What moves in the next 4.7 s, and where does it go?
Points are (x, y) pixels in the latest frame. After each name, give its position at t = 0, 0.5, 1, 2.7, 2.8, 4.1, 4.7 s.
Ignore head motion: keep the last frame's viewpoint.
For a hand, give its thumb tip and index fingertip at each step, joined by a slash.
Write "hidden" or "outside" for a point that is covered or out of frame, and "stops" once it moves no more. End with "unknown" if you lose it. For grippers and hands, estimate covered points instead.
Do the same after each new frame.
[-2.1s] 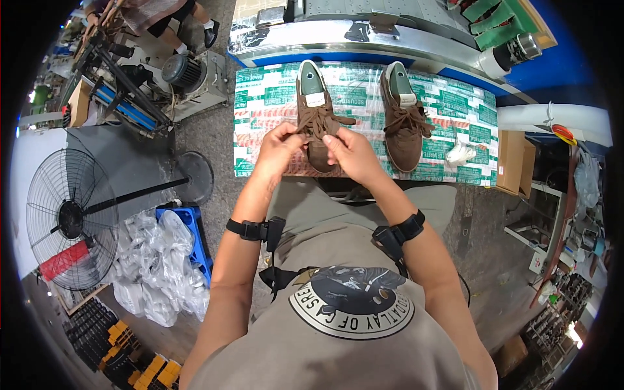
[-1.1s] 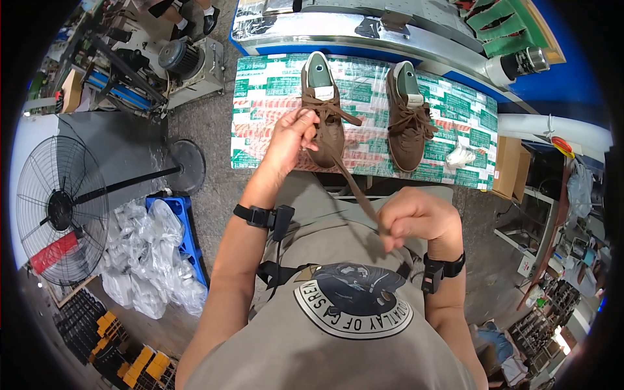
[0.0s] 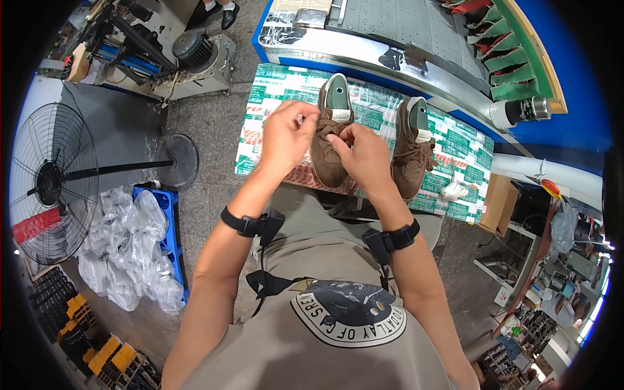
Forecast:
left hand: (312, 116)/(313, 109) (328, 133)/(324, 126) (325, 193)/(329, 190) (340, 149)/(336, 150) (339, 146)/(335, 148) (249, 82)/(240, 79) (361, 145)/(360, 155)
right hand: (335, 138)/(347, 141) (345, 136)/(352, 131) (352, 134)/(358, 133) (349, 133)/(350, 122) (349, 134)/(349, 122) (440, 98)/(443, 84) (362, 116)/(358, 125)

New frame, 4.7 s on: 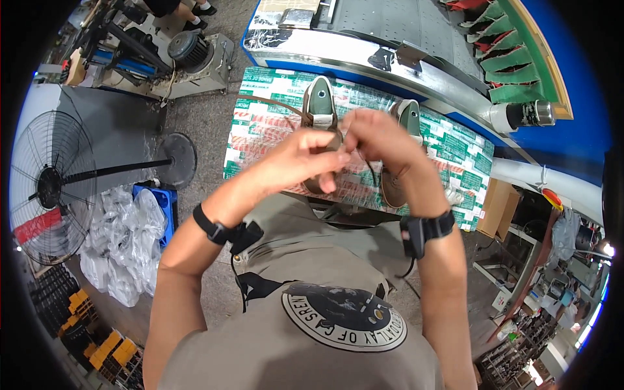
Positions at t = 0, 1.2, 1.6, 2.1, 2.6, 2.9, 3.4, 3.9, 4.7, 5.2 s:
brown lace-up sneaker: (320, 127) (314, 139) (317, 138) (317, 139) (318, 140) (320, 137) (315, 133) (316, 136) (316, 132) (328, 145)
hook tool with white wrapped handle: (452, 198) (368, 195) (326, 175) (298, 223) (361, 227) (345, 180) (320, 184) (310, 212) (311, 192) (377, 210)
left hand: (342, 154)/(343, 164) (308, 90)/(303, 68) (334, 94)/(323, 79) (333, 93)/(322, 82) (333, 93)/(320, 79) (335, 94)/(321, 81) (334, 95)/(323, 84) (335, 97)/(319, 81) (334, 96)/(317, 79) (329, 126)/(304, 102)
right hand: (345, 124)/(341, 132) (381, 187)/(368, 169) (320, 178)/(327, 134) (296, 225)/(289, 193) (350, 224)/(356, 182) (336, 182)/(347, 143) (315, 188)/(320, 144) (305, 218)/(296, 174) (309, 190)/(317, 151) (367, 202)/(381, 168)

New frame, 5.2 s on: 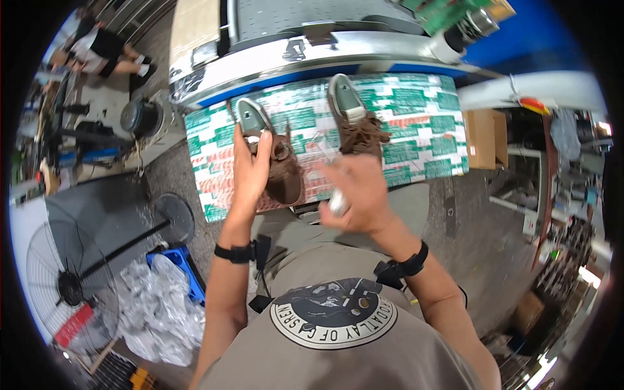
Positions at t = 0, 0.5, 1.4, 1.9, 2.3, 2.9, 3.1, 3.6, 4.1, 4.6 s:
brown lace-up sneaker: (275, 156) (250, 145) (278, 150) stops
brown lace-up sneaker: (355, 121) (355, 121) (356, 138) (371, 140) (358, 141) (353, 141) (352, 138) (354, 140) (374, 142) (353, 138)
hook tool with white wrapped handle: (338, 201) (433, 151) stops
left hand: (275, 136)/(246, 123) (251, 159)/(225, 123) (353, 171)/(362, 170) (364, 150)/(368, 144) (366, 136)/(367, 132) (282, 37)/(264, 31) (329, 122)/(323, 109) (338, 122)/(341, 122) (344, 136)/(348, 127) (344, 140)/(345, 136)
right hand: (332, 195)/(330, 157) (382, 141)/(398, 118) (374, 154)/(369, 136) (422, 193)/(413, 202) (512, 137)/(491, 128) (392, 109)/(388, 106) (365, 135)/(370, 124) (362, 135)/(364, 128) (469, 213)/(450, 213) (360, 144)/(359, 132)

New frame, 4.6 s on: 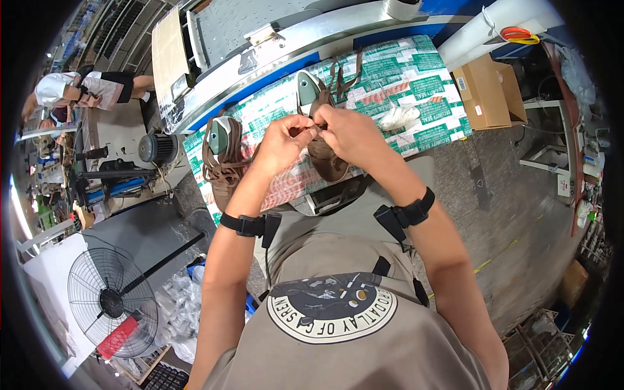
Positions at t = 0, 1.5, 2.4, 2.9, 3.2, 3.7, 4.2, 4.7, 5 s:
brown lace-up sneaker: (321, 127) (335, 122) stops
hook tool with white wrapped handle: (399, 118) (399, 118) (444, 141) (353, 141) (346, 141) (358, 147) (342, 149) (362, 158) (387, 187)
left hand: (313, 131)/(314, 126) (288, 140)/(275, 153) (320, 88)/(316, 84) (325, 98)/(314, 89) (331, 101)/(327, 95) (339, 88)/(324, 81) (337, 89)/(323, 82) (345, 91)/(321, 83) (342, 90)/(318, 81)
right hand: (326, 131)/(322, 120) (378, 69)/(377, 66) (443, 149)/(432, 139) (347, 145)/(345, 127) (333, 145)/(340, 124) (351, 160)/(352, 127) (332, 170)/(333, 130) (356, 166)/(359, 121) (374, 198)/(376, 153)

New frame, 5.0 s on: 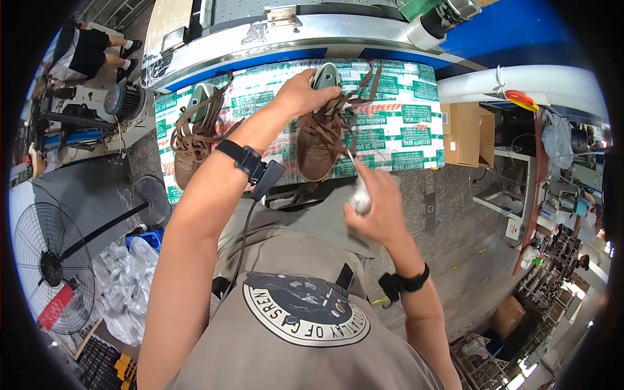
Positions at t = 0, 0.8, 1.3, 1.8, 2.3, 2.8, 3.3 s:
hook tool with white wrapped handle: (361, 198) (337, 194) (322, 167) (318, 168) (328, 164) (354, 181) hidden
left hand: (339, 93)/(315, 76) (337, 92)/(313, 77) (334, 89)/(315, 76) (334, 91)/(317, 77) (335, 91)/(316, 78) (323, 91)/(309, 84) (311, 186)/(307, 182)
right hand: (345, 206)/(358, 163) (330, 200)/(344, 155) (315, 175)/(326, 130) (310, 174)/(322, 129) (314, 176)/(326, 134) (341, 184)/(357, 138) (334, 124)/(340, 81)

